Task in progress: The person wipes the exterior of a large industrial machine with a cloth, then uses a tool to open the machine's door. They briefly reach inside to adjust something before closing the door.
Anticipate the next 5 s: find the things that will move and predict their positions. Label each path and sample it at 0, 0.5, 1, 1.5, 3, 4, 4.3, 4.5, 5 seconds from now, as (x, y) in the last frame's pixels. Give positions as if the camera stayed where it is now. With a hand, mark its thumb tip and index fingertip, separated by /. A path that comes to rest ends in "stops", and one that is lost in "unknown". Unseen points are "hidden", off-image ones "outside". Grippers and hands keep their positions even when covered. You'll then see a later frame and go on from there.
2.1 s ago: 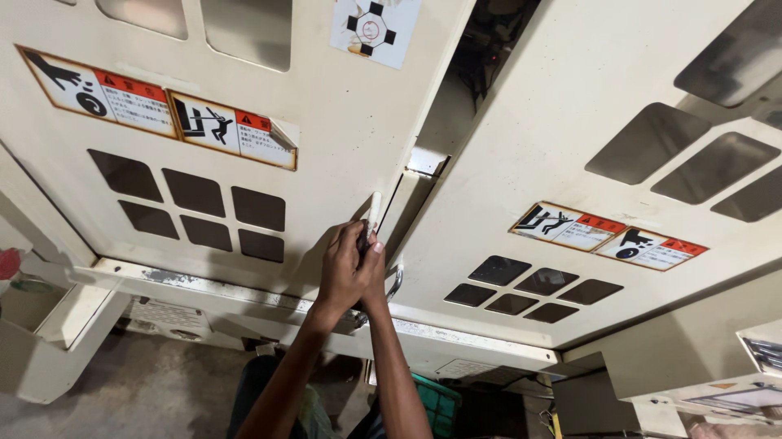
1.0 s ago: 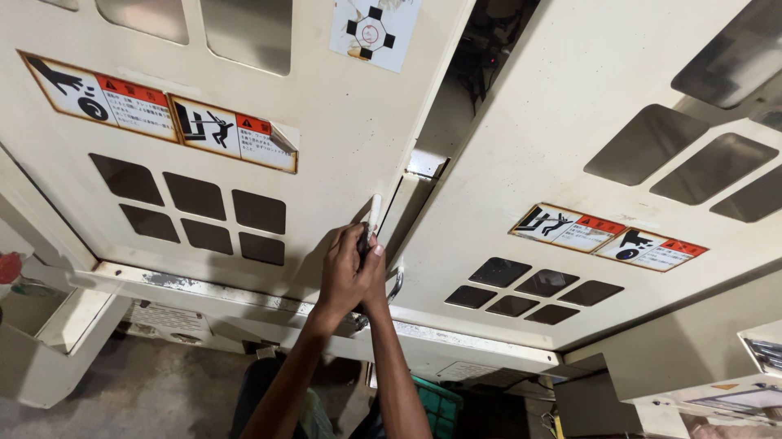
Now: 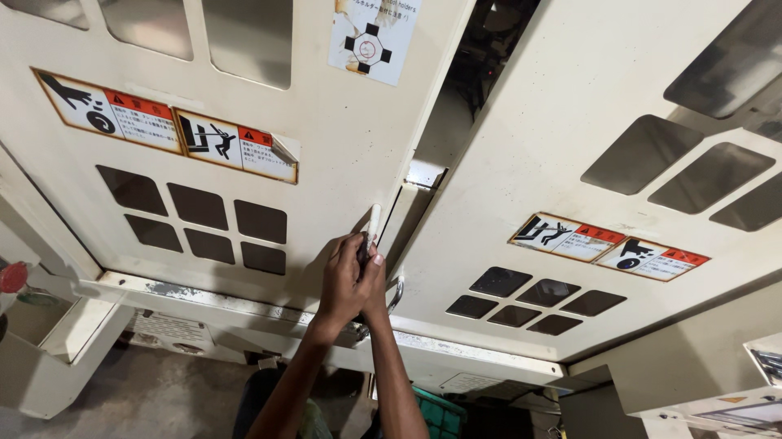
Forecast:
right hand: (364, 251)/(357, 233) (362, 251)/(355, 235) (353, 258)/(353, 246) (355, 260)/(351, 255) (349, 263)/(355, 254) (349, 262)/(351, 257) (347, 261)/(351, 256) (350, 261)/(350, 257) (355, 257)/(349, 256)

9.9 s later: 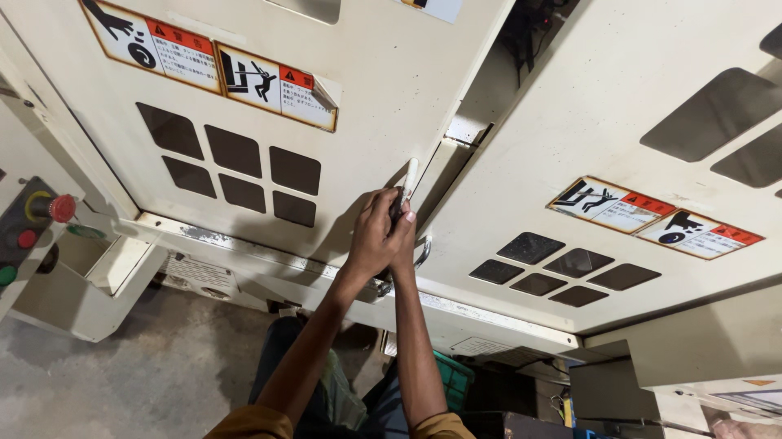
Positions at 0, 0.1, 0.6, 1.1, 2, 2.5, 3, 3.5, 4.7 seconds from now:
cream sliding machine door with white handle: (281, 100) (281, 99) (281, 101) (277, 101) (272, 105) (275, 104) (281, 111) (339, 174) (343, 176)
left hand: (410, 213)/(401, 193) (410, 213)/(401, 192) (410, 215)/(401, 193) (410, 216)/(398, 193) (406, 218)/(398, 197) (404, 220)/(396, 200) (398, 221)/(391, 207) (391, 224)/(379, 209) (391, 225)/(378, 208)
right hand: (389, 212)/(371, 204) (388, 213)/(371, 204) (388, 213)/(372, 205) (384, 214)/(376, 205) (377, 218)/(377, 211) (379, 216)/(377, 202) (378, 217)/(370, 214) (360, 228)/(359, 214) (361, 221)/(365, 199)

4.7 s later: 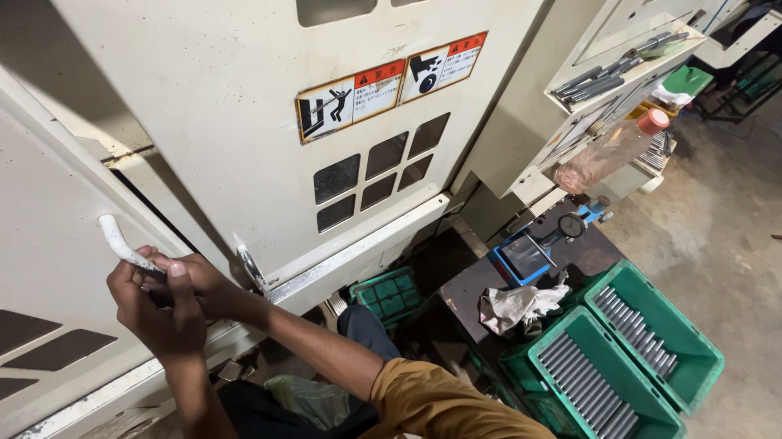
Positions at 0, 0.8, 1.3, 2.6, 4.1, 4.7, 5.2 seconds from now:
cream sliding machine door with white handle: (55, 268) (54, 266) (51, 267) (51, 270) (55, 268) (55, 269) outside
right hand: (140, 288)/(122, 261) (136, 287)/(119, 259) (138, 291)/(120, 261) (135, 294)/(117, 267) (137, 292)/(116, 263) (144, 295)/(131, 275) (163, 284)/(155, 283)

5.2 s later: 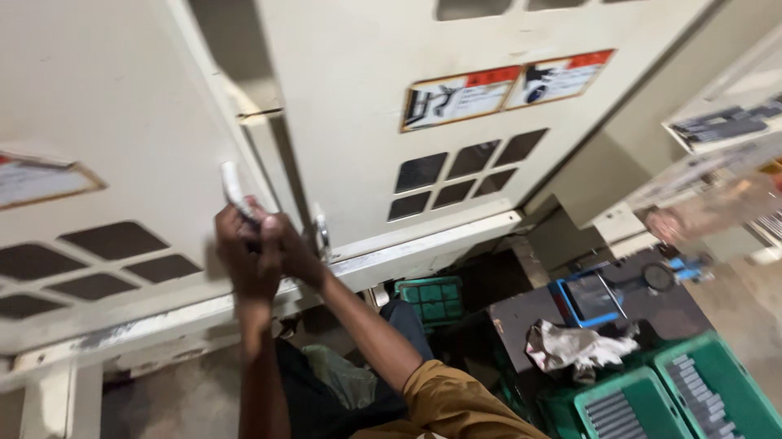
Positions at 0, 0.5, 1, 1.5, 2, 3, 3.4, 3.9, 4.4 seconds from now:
cream sliding machine door with white handle: (86, 165) (22, 173) (16, 169) outside outside (49, 302) stops
cream sliding machine door with chrome handle: (458, 73) (458, 73) (458, 73) (458, 73) (487, 56) (538, 133) (494, 197) stops
left hand: (268, 221)/(243, 206) (279, 211)/(266, 199) (273, 198)/(265, 190) (195, 209)/(193, 204) (113, 229)/(112, 224) (194, 342)/(197, 342) (254, 347)/(254, 344) (200, 246)/(197, 244) (112, 168)/(88, 152)
right hand: (248, 235)/(241, 232) (267, 207)/(256, 215) (268, 203)/(255, 222) (243, 241)/(238, 219) (355, 223)/(357, 214) (423, 247)/(425, 241) (411, 232)/(413, 227) (398, 105)/(400, 97) (395, 101)/(400, 97)

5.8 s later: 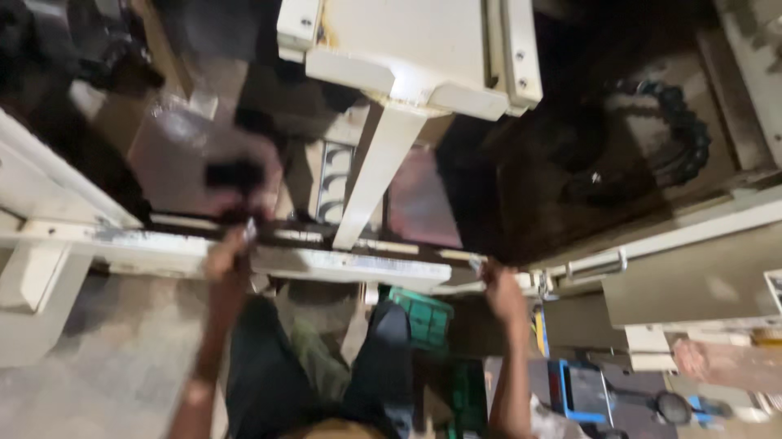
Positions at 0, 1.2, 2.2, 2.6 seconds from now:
short steel rod: (249, 229) outside hidden hidden
short steel rod: (478, 263) outside hidden hidden
left hand: (249, 238)/(256, 240) (379, 372)/(381, 365) (387, 359)/(391, 352) (397, 352)/(399, 345)
right hand: (479, 272)/(479, 260) outside outside outside

